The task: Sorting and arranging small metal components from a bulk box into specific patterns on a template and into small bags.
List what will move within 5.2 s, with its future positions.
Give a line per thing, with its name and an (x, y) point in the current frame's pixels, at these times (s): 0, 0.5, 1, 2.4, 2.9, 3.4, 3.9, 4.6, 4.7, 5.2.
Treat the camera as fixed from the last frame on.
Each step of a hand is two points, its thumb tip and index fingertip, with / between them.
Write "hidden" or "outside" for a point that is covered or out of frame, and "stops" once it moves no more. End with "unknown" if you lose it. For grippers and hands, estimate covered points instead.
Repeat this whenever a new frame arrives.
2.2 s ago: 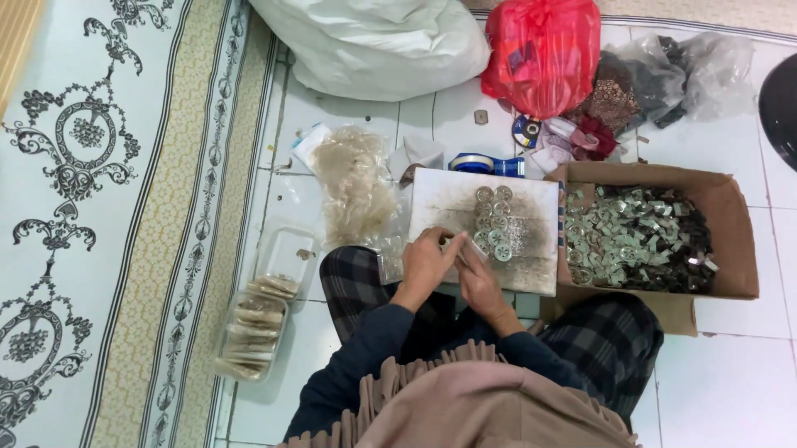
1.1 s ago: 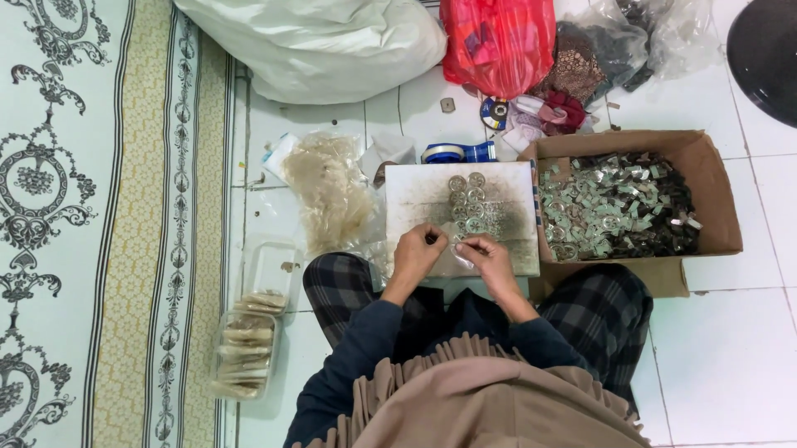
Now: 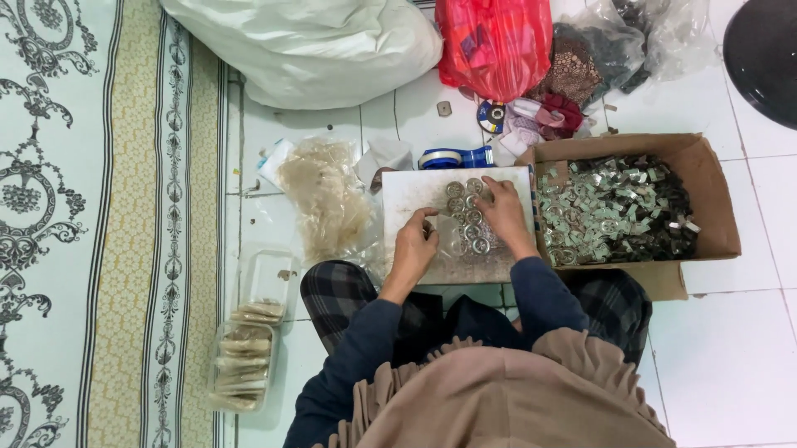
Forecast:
small clear plastic bag: (446, 231) (443, 234) (446, 241) (429, 238) (417, 240) (428, 239) (432, 240) (430, 235) (431, 235) (437, 234)
round metal buckle: (474, 187) (475, 195) (448, 223) hidden hidden hidden hidden hidden hidden hidden
round metal buckle: (455, 190) (455, 190) (455, 190) (455, 190) (455, 190) (456, 200) (451, 214) hidden hidden hidden
left hand: (434, 235)/(435, 214) (433, 234)/(435, 213) (434, 231)/(435, 211) (416, 229)/(418, 206) (396, 230)/(396, 205) (411, 234)/(414, 210) (418, 225)/(420, 203) (412, 226)/(413, 202) (413, 229)/(414, 206) (418, 230)/(422, 207)
right hand: (476, 202)/(483, 179) (471, 201)/(478, 189) (451, 231)/(457, 215) (477, 222)/(485, 209) (467, 200)/(467, 189) (453, 207)/(459, 193) (453, 217)/(458, 199) (454, 236)/(459, 211) (450, 234)/(455, 216) (478, 214)/(484, 208)

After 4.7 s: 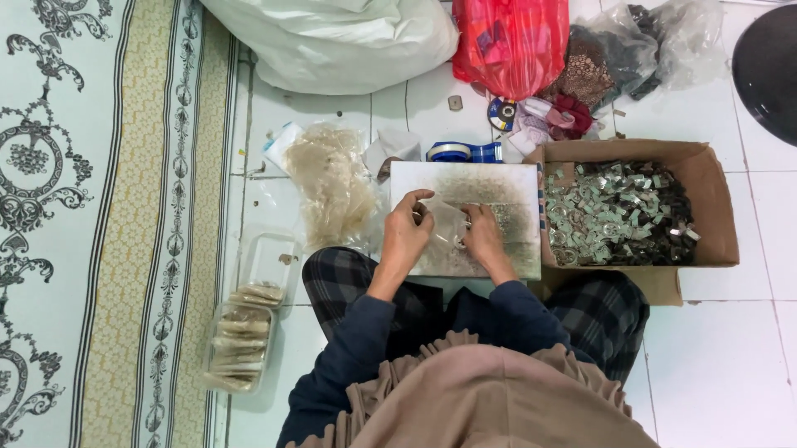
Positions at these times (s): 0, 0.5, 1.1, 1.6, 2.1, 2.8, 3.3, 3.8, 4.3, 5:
small clear plastic bag: (445, 224) (451, 223) (450, 231) (448, 221) (451, 225) (442, 231) (444, 226) (446, 202) (449, 193) (462, 171)
round metal buckle: (485, 240) (485, 240) hidden hidden (484, 238) (452, 213) hidden hidden hidden hidden
left hand: (427, 217)/(430, 194) (433, 217)/(438, 195) (435, 216)/(440, 193) (427, 213)/(431, 190) (429, 218)/(434, 195) (428, 217)/(432, 195) (418, 211)/(423, 189) (406, 209)/(403, 193) (382, 233)/(383, 218) (377, 251)/(378, 237)
right hand: (457, 226)/(463, 210) (488, 207)/(494, 202) (455, 213)/(458, 203) (459, 248)/(468, 235) (477, 248)/(486, 230) (451, 217)/(454, 204) (428, 261)/(454, 214) (441, 212)/(440, 204) (445, 193)/(436, 189) (471, 159)/(470, 165)

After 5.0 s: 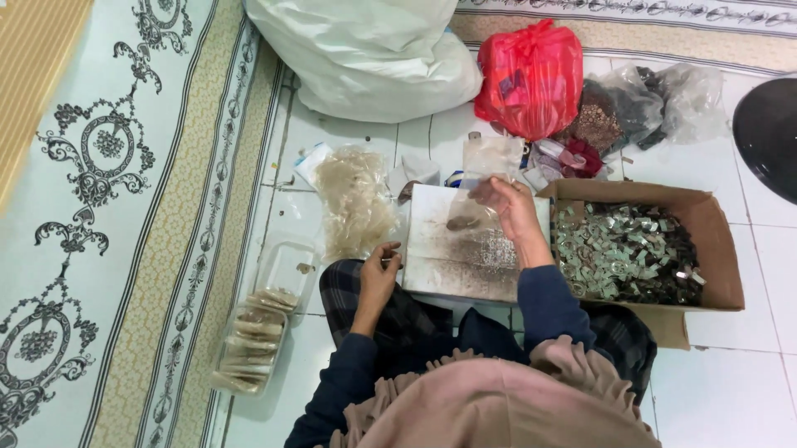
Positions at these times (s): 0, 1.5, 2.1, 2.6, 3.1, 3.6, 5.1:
small clear plastic bag: (483, 187) (488, 217) (480, 219) (477, 221) (472, 223) (476, 194) (453, 256)
left hand: (397, 257)/(398, 245) (426, 232)/(441, 215) (434, 254)/(436, 245) (441, 257)/(442, 238) (443, 251)/(444, 251) (445, 207)/(448, 203) (440, 291)/(442, 284)
right hand: (492, 177)/(491, 182) (515, 212)/(511, 212) (504, 196)/(505, 208) (499, 201)/(501, 206) (488, 209)/(485, 202) (494, 180)/(487, 175) (469, 285)/(462, 279)

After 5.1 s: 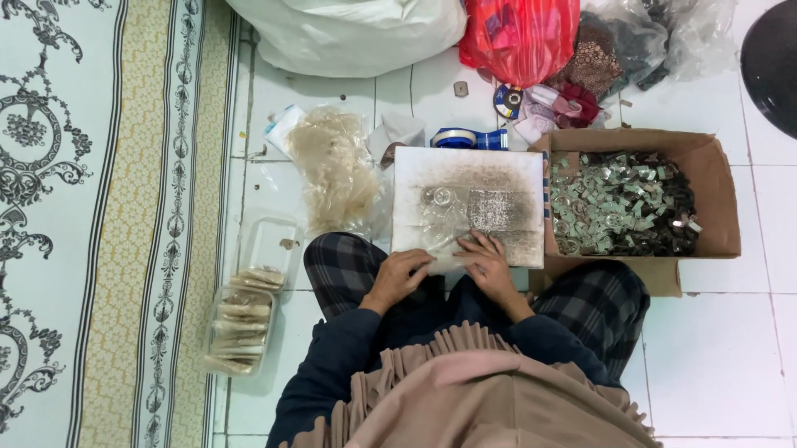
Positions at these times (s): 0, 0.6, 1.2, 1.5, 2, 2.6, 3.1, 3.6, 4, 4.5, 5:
small clear plastic bag: (442, 230) (442, 223) (443, 212) (444, 214) (445, 213) (446, 219) (447, 218) (446, 218) (445, 221) (446, 217) (446, 213)
left hand: (430, 268)/(432, 260) (426, 220)/(420, 230) (432, 262)/(446, 235) (427, 253)/(440, 235) (425, 249)/(438, 233) (430, 226)/(429, 229) (439, 233)/(443, 228) (436, 237)/(438, 232) (431, 233)/(432, 227) (431, 235)/(434, 229) (430, 223)/(427, 221)
right hand: (460, 260)/(453, 254) (452, 238)/(468, 233) (455, 238)/(451, 220) (449, 248)/(451, 222) (456, 249)/(448, 234) (464, 225)/(462, 224) (460, 227)/(458, 225) (457, 240)/(460, 225) (460, 228)/(469, 228) (466, 226)/(463, 224) (466, 217)/(469, 217)

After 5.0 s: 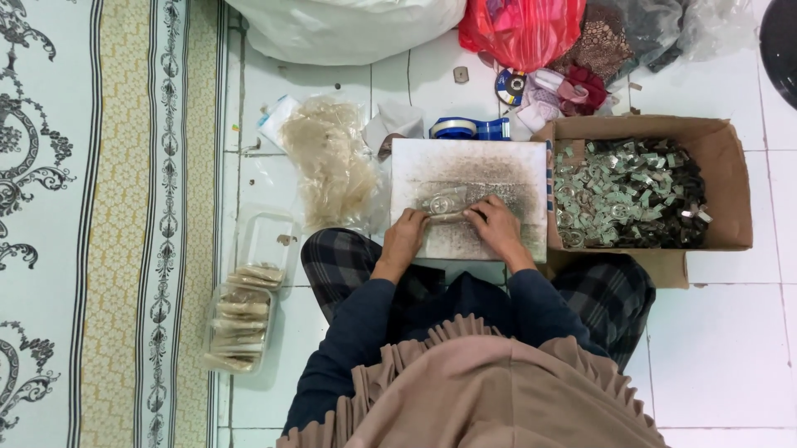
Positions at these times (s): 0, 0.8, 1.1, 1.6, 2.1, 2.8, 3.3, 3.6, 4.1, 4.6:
right hand: (466, 213)/(470, 213) (465, 210)/(474, 214) (479, 193)/(484, 189) (508, 129)/(501, 126) (504, 134)/(505, 133) (510, 132)/(506, 119) (518, 131)/(517, 119) (515, 134)/(515, 121) (527, 125)/(535, 114) (465, 216)/(475, 200)

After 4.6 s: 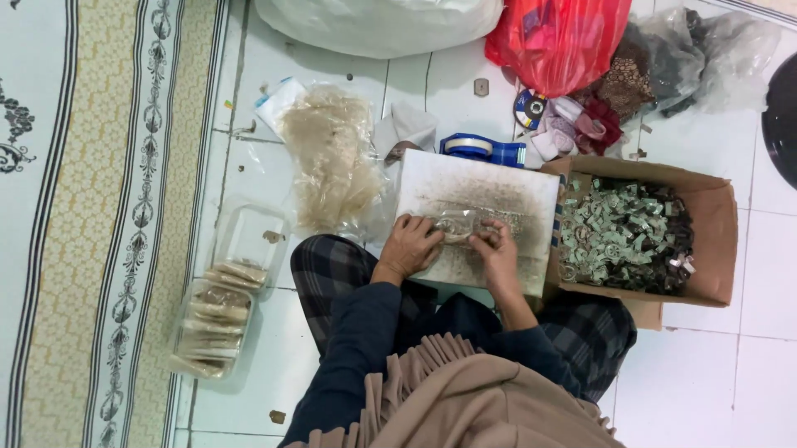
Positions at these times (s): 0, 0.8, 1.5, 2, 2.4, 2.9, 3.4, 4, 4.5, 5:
small clear plastic bag: (455, 230) (449, 233) (454, 230) (372, 256) (261, 258) (251, 263) (242, 262) stops
small white cloth: (406, 131) (406, 131) (406, 131) (406, 131) (406, 131) (406, 131) (406, 131) (396, 132) (357, 183) (355, 198)
left hand: (439, 242)/(437, 236) (438, 244)/(435, 238) (442, 237)/(433, 233) (364, 250)/(362, 248) (243, 249)/(242, 248) (241, 267)/(240, 253) (323, 213)/(333, 204) (381, 191)/(390, 181) (329, 180)/(359, 176) (334, 174)/(330, 155)
right hand: (471, 239)/(483, 223) (451, 233)/(467, 207) (470, 228)/(487, 211) (384, 255)/(381, 243) (274, 258)/(269, 248) (267, 257)/(256, 257) (346, 200)/(335, 196) (411, 142)/(405, 141) (356, 214)/(348, 205) (339, 191)/(352, 196)

